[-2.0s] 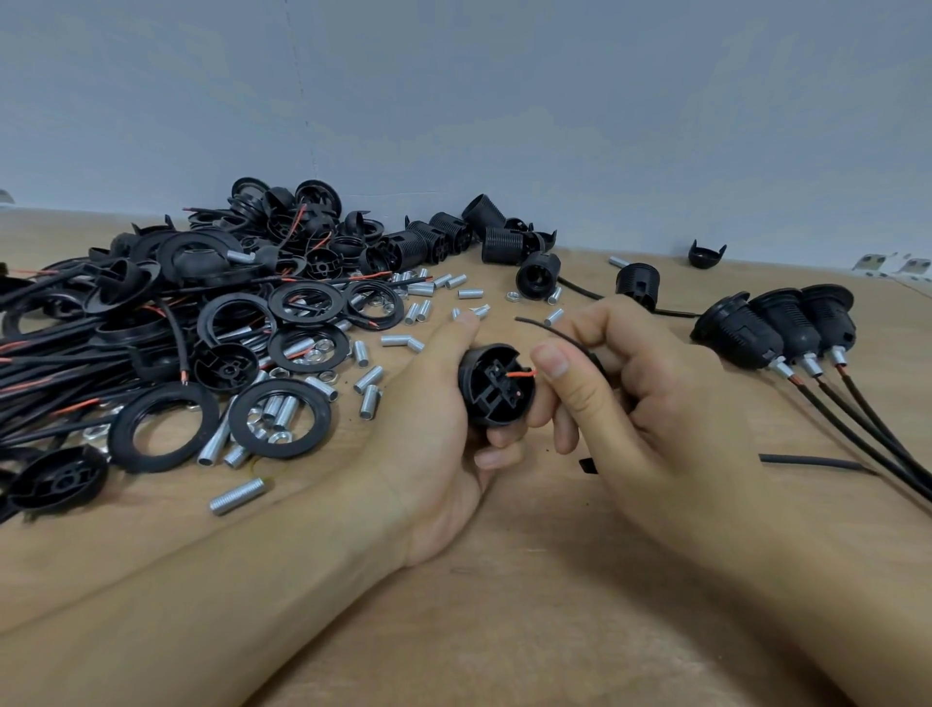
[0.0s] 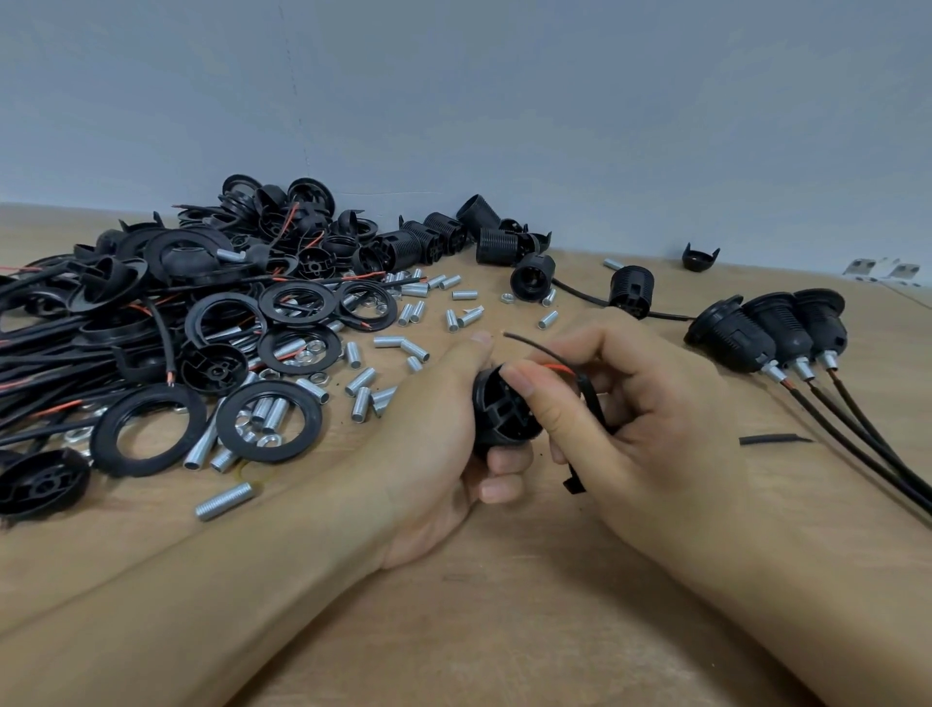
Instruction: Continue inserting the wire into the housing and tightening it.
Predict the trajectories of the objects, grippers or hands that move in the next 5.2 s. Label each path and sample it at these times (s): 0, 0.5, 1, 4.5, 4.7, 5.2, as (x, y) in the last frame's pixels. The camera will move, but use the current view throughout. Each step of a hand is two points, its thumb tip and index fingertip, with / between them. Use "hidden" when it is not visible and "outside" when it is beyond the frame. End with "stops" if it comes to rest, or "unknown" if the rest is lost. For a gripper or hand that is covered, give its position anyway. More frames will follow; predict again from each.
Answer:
black socket cap with metal stem: hidden (593, 475) (617, 465) stops
black cable with red and black wires: hidden (780, 436) (829, 444) (843, 484) (862, 483) (792, 487)

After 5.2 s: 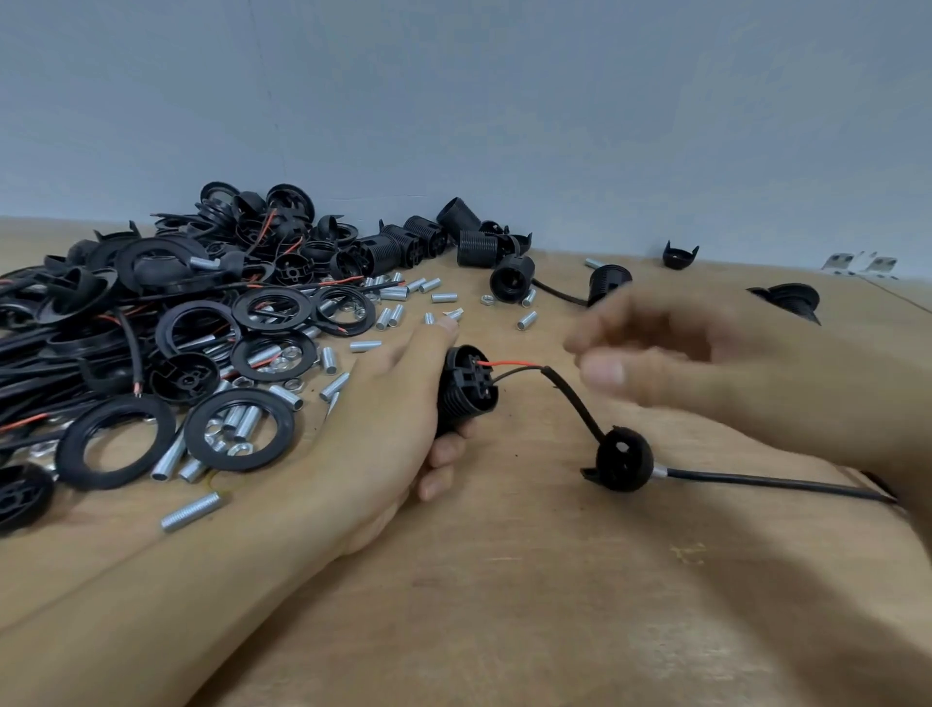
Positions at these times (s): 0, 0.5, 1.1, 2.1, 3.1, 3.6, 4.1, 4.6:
black threaded socket housing: (465, 386) (464, 383) (449, 375) (458, 386) (460, 407) (446, 398) (417, 441) (432, 388)
black socket cap with metal stem: (622, 459) (577, 393) (560, 379) (519, 390) (512, 402) (497, 386) (484, 440) (484, 394)
black cable with red and black wires: (757, 483) (724, 491) (504, 373) (589, 408) (861, 497) (778, 460) (750, 458) (743, 461)
left hand: (453, 317)/(459, 376) (446, 308)/(453, 367) (457, 303)/(439, 346) (468, 311)/(449, 351) (448, 351)/(474, 349) (421, 287)/(474, 302) (416, 293)/(477, 250) (382, 288)/(375, 264)
right hand: (592, 373)/(562, 347) (588, 422)/(544, 354) (550, 383)/(516, 315) (489, 442)/(469, 349) (491, 431)/(446, 348) (475, 420)/(450, 352) (469, 455)/(462, 406) (462, 443)/(456, 375)

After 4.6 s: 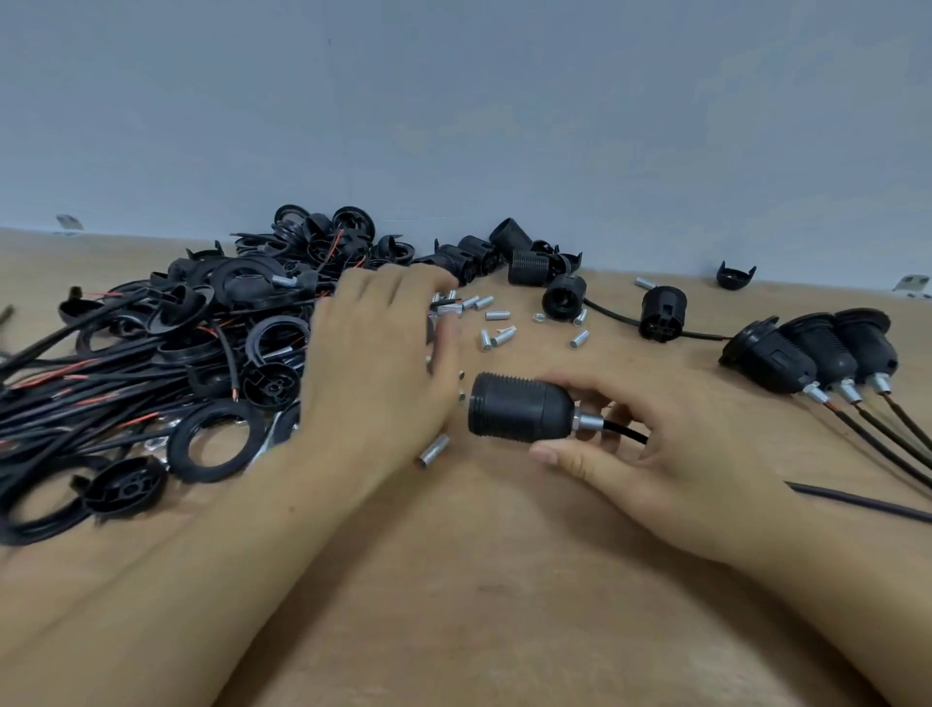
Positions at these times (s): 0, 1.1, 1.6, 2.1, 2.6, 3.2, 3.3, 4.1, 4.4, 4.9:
black threaded socket housing: (502, 405) (556, 358) (563, 355) (554, 355) (579, 325) (568, 333) (556, 356) (551, 390) (563, 381) (570, 349)
black socket cap with metal stem: (553, 413) (609, 371) (619, 370) (613, 367) (630, 340) (624, 347) (610, 366) (607, 398) (620, 393) (624, 361)
black cable with red and black wires: (818, 491) (911, 510) outside (920, 511) (902, 509) (911, 510) (907, 510) (906, 501) (915, 510) (908, 501)
black plastic ring: hidden (522, 340) (531, 348) (506, 403) (524, 556) (514, 335) (513, 356) (511, 392) (522, 370) (536, 378)
left hand: (452, 309)/(444, 286) (523, 344)/(539, 296) (545, 396)/(544, 292) (460, 277)/(526, 275) (582, 414)/(575, 397) (517, 312)/(518, 283) (530, 333)/(536, 306) (510, 331)/(534, 410) (536, 365)/(548, 319) (516, 318)/(532, 323)
right hand: (528, 457)/(528, 394) (584, 402)/(598, 330) (597, 391)/(598, 356) (588, 382)/(593, 355) (610, 349)/(617, 333) (603, 374)/(615, 311) (584, 397)/(594, 327) (597, 411)/(584, 361) (593, 429)/(604, 377) (590, 380)/(606, 348)

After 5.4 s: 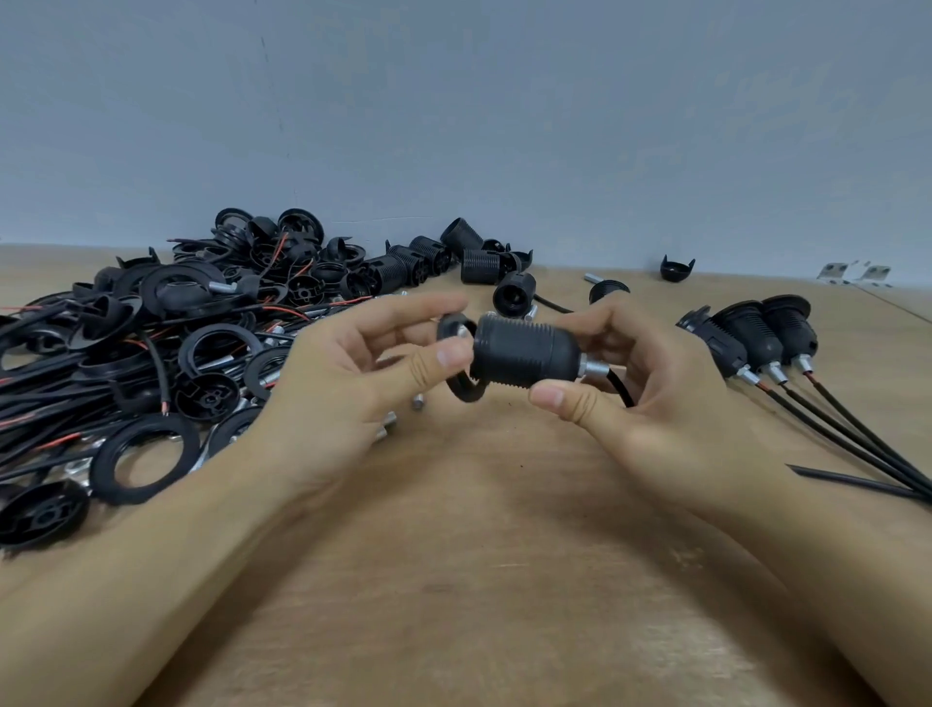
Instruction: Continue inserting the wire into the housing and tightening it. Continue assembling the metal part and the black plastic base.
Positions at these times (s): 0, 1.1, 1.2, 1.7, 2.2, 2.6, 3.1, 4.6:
black threaded socket housing: (508, 351) (506, 356) (508, 358) (509, 364) (511, 358) (705, 234) (661, 340) (624, 326)
black socket cap with metal stem: (561, 359) (558, 359) (559, 360) (556, 361) (556, 357) (746, 249) (699, 341) (653, 338)
black cable with red and black wires: (820, 475) (827, 474) (829, 475) (829, 476) (815, 474) (760, 455) (783, 497) hidden
black plastic ring: (460, 357) (467, 350) (469, 357) (473, 365) (480, 358) (680, 227) (643, 337) (608, 317)
left hand: (466, 357)/(463, 308) (450, 336)/(465, 303) (426, 304)/(449, 299) (288, 242)/(400, 306) (363, 277)/(435, 269) (427, 308)/(448, 288) (426, 372)/(427, 368) (367, 355)/(377, 356)
right hand: (530, 386)/(543, 339) (531, 381)/(534, 350) (530, 384)/(533, 351) (533, 383)/(538, 359) (535, 376)/(540, 353) (711, 239)/(754, 235) (672, 343)/(724, 326) (539, 337)/(531, 342)

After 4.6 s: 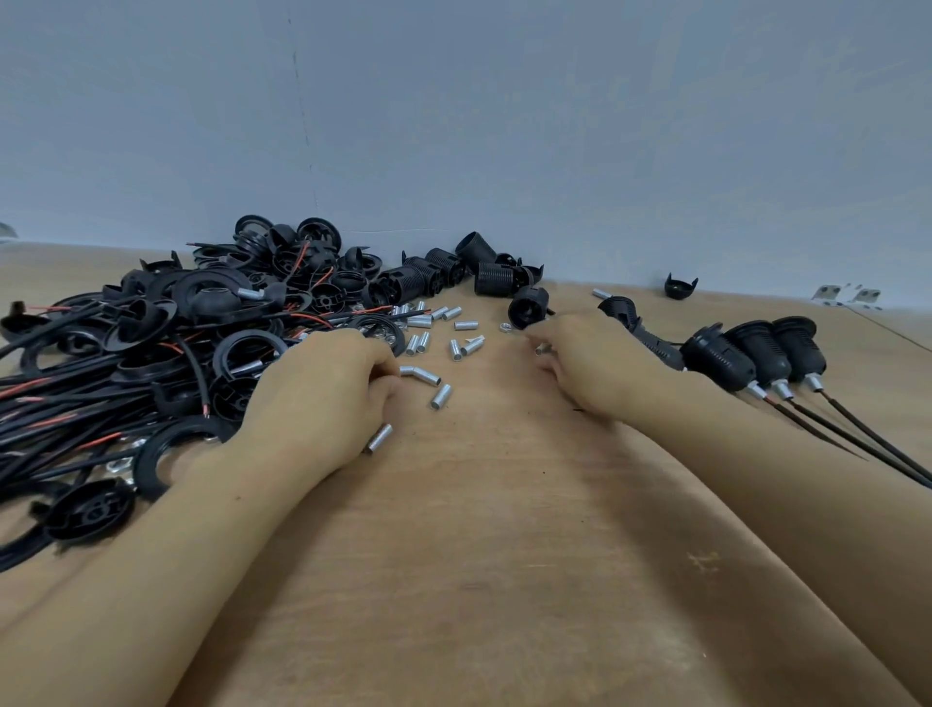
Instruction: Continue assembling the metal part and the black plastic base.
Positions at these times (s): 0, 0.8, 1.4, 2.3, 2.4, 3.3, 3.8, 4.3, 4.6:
silver threaded metal tube: (543, 347) (539, 373) (533, 409) (538, 372) (538, 372) (552, 370) (550, 374) (548, 377) (537, 372)
small silver hex nut: hidden hidden (510, 387) (514, 371) (513, 371) (538, 370) (544, 375) (547, 379) (540, 375)
black pronged plastic cap: (237, 399) (237, 399) (237, 399) (237, 399) (237, 399) (237, 399) (237, 399) (237, 399) (273, 399)
left hand: (393, 363)/(401, 365) (436, 366)/(441, 356) (509, 400)/(509, 379) (512, 373)/(522, 364) (509, 372)/(519, 361) (504, 395)/(513, 312) (522, 411)/(520, 309) (520, 434)/(537, 401) (393, 357)/(390, 329)
right hand: (554, 350)/(545, 354) (504, 330)/(517, 343) (536, 437)/(502, 406) (534, 390)/(524, 359) (539, 389)/(525, 359) (561, 340)/(546, 404) (562, 339)/(552, 413) (559, 344)/(550, 415) (549, 354)/(535, 403)

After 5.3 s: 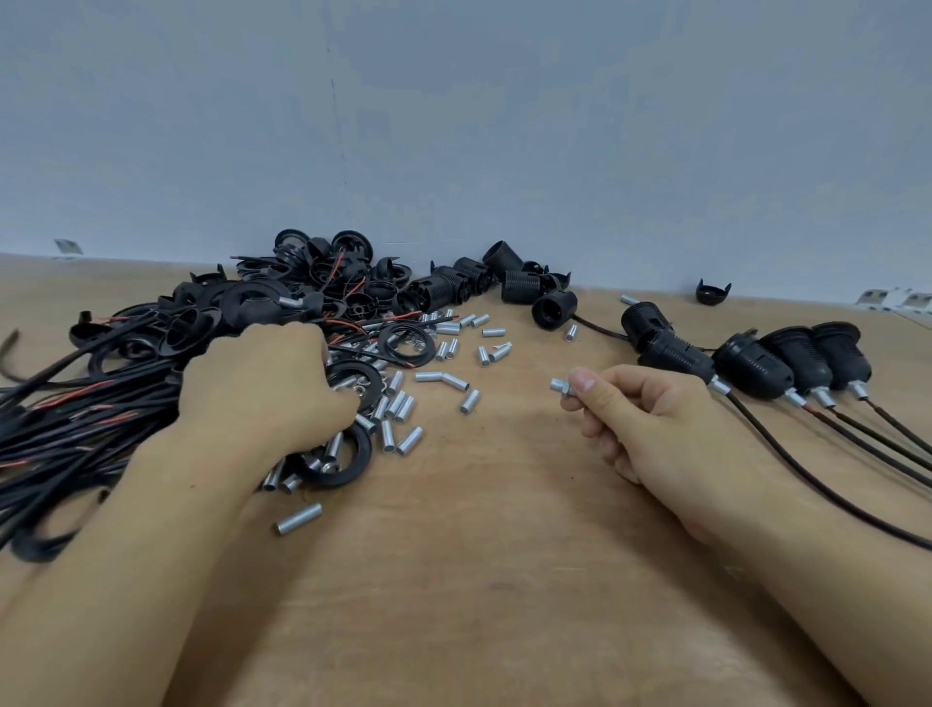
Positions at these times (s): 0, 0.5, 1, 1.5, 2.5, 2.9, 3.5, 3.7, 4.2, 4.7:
silver threaded metal tube: (562, 386) (556, 373) (576, 364) (569, 376) (571, 384) (575, 391) (577, 396) (579, 391) (584, 400) (575, 380)
small silver hex nut: (566, 388) (560, 375) (579, 366) (565, 376) (569, 384) (571, 391) (571, 395) (574, 391) (590, 400) (579, 381)
black pronged plastic cap: (420, 398) (484, 396) (508, 423) (531, 377) (537, 380) (544, 385) (544, 389) (547, 387) (560, 397) (553, 377)
left hand: (347, 383)/(323, 352) (490, 375)/(498, 329) (514, 442)/(524, 425) (522, 374)/(536, 347) (536, 374)/(540, 351) (537, 404)/(543, 351) (552, 402)/(544, 354) (547, 418)/(546, 353) (559, 427)/(560, 361) (551, 407)/(550, 343)
right hand: (573, 367)/(560, 405) (573, 363)/(556, 394) (586, 360)/(577, 382) (573, 389)/(571, 366) (567, 399)/(567, 376) (566, 397)/(574, 392) (557, 408)/(577, 391) (562, 404)/(578, 394) (591, 355)/(606, 443) (593, 360)/(577, 412)

